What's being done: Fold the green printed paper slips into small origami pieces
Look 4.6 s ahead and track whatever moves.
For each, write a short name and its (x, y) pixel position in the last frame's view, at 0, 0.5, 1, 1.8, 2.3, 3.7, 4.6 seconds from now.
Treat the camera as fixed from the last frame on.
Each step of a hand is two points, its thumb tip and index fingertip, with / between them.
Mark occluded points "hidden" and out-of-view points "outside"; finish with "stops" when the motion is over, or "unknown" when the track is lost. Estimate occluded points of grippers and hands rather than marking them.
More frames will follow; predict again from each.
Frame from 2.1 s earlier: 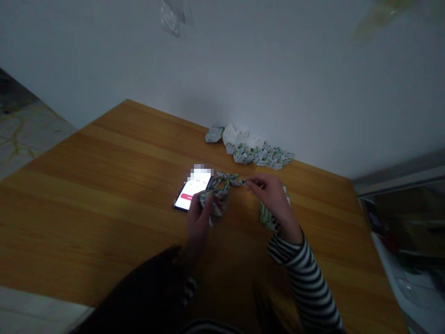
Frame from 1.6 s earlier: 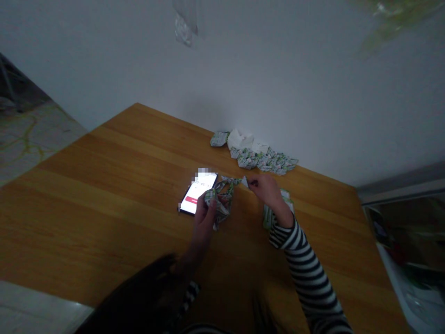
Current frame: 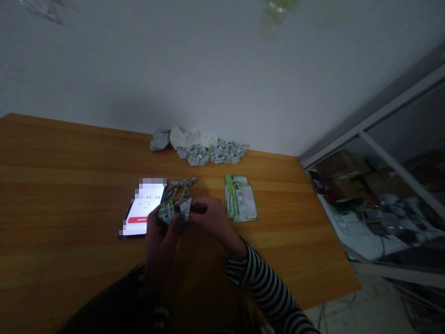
bunch of folded green printed paper pieces: (169, 212) (171, 212) (171, 211) (175, 214) (183, 216) (148, 216) (168, 214)
left hand: (179, 214)/(168, 206) (180, 213)/(170, 207) (178, 214)/(172, 206) (179, 218)/(173, 206) (185, 222)/(178, 208) (148, 215)/(151, 209) (168, 218)/(164, 208)
right hand: (186, 215)/(181, 212) (189, 213)/(183, 209) (189, 215)/(181, 212) (188, 215)/(185, 212) (190, 223)/(183, 224) (191, 213)/(187, 214) (189, 216)/(185, 215)

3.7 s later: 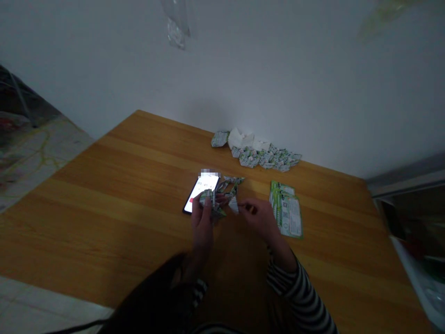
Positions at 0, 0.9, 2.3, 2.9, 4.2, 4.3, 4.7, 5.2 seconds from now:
bunch of folded green printed paper pieces: (208, 199) (222, 202) (191, 199) (192, 198) (207, 199) (207, 199) (216, 202) (221, 204)
small folded green printed paper piece: hidden hidden (213, 219) (216, 208) (239, 212) (239, 212) (236, 209) (235, 206)
left hand: (209, 198)/(210, 194) (223, 205)/(219, 196) (190, 197)/(193, 195) (191, 198)/(194, 193) (208, 199)/(209, 195) (208, 200)/(209, 194) (218, 203)/(218, 196) (220, 205)/(219, 197)
right hand: (239, 207)/(235, 207) (238, 209)/(234, 207) (229, 211)/(224, 210) (219, 213)/(215, 213) (243, 215)/(242, 216) (244, 212)/(243, 215) (239, 207)/(237, 207) (236, 208)/(234, 207)

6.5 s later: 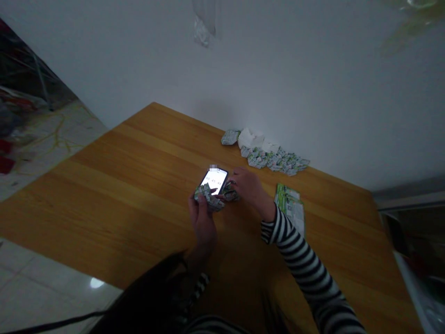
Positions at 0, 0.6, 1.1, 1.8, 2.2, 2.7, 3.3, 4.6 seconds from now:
bunch of folded green printed paper pieces: (204, 194) (209, 193) (232, 200) (234, 203) (235, 205) (236, 204) (230, 199) (281, 170)
small folded green printed paper piece: hidden (251, 176) (245, 205) (247, 206) (246, 208) hidden hidden hidden
left hand: (203, 194)/(205, 190) (208, 194)/(210, 191) (231, 204)/(230, 195) unknown
right hand: (232, 183)/(230, 184) (256, 176)/(252, 178) (245, 208)/(242, 208) (244, 209)/(242, 208) (244, 211)/(241, 209) (242, 213)/(234, 215) (237, 206)/(236, 203) (288, 171)/(283, 170)

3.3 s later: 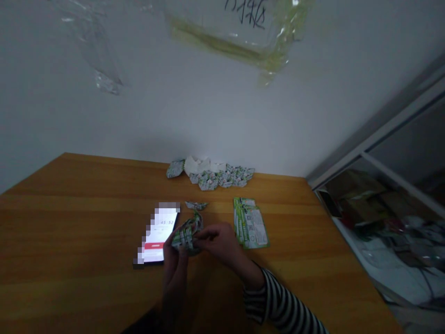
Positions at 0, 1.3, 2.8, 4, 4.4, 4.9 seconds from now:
bunch of folded green printed paper pieces: (183, 239) (234, 186) stops
green printed paper slip: (254, 227) (254, 227) (254, 227) (254, 227) (256, 237) (259, 235)
left hand: (183, 244)/(179, 231) (182, 242)/(178, 231) (155, 248)/(145, 244) (206, 244)/(210, 226) (215, 246)/(220, 231) (226, 258)/(235, 244)
right hand: (193, 243)/(191, 241) (240, 184)/(237, 185) (195, 225)/(193, 221) (246, 229)/(251, 215) (255, 227)/(259, 215) (264, 227)/(263, 221)

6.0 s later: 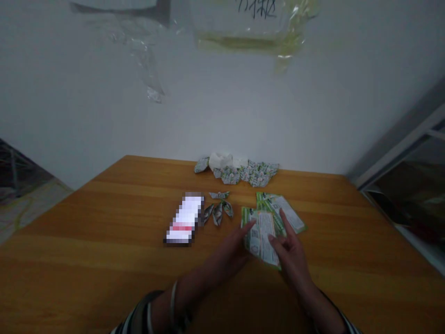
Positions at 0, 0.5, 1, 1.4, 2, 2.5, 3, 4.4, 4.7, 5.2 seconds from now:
green printed paper slip: (261, 236) (236, 241) (237, 231) (239, 231) (243, 240) (243, 253) (243, 253) (244, 237) (242, 240) (243, 235)
left hand: (252, 256)/(254, 222) (231, 252)/(236, 242) (230, 235)/(226, 229) (232, 237)/(234, 235) (234, 239)/(239, 245) (236, 241)/(239, 239) (240, 243)/(236, 236) (231, 241)/(235, 233) (234, 249)/(237, 241) (241, 247)/(229, 252)
right hand: (270, 233)/(275, 214) (255, 252)/(250, 237) (248, 246)/(251, 256) (251, 242)/(255, 254) (253, 240)/(256, 231) (248, 246)/(245, 260) (250, 246)/(246, 259) (256, 250)/(247, 246) (252, 255)/(248, 251) (251, 242)/(258, 253)

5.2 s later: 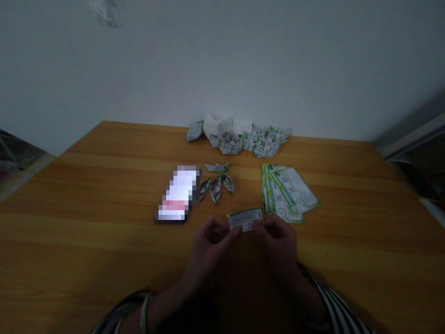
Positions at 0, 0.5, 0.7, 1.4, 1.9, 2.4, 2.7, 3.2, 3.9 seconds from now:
green printed paper slip: (245, 221) (240, 221) (241, 221) (244, 238) (249, 238) (246, 240) (238, 237) (237, 229) (239, 252)
left hand: (242, 229)/(227, 233) (234, 221)/(239, 215) (234, 219)/(240, 216) (239, 230)/(243, 238) (242, 233)/(233, 238) (240, 226)/(228, 215) (235, 222)/(235, 235) (229, 222)/(232, 229) (237, 232)/(231, 247)
right hand: (254, 222)/(261, 233) (247, 226)/(255, 235) (248, 226)/(256, 236) (247, 229)/(249, 224) (251, 224)/(259, 243) (252, 227)/(256, 247) (248, 231)/(251, 249) (244, 232)/(249, 249) (252, 245)/(239, 222)

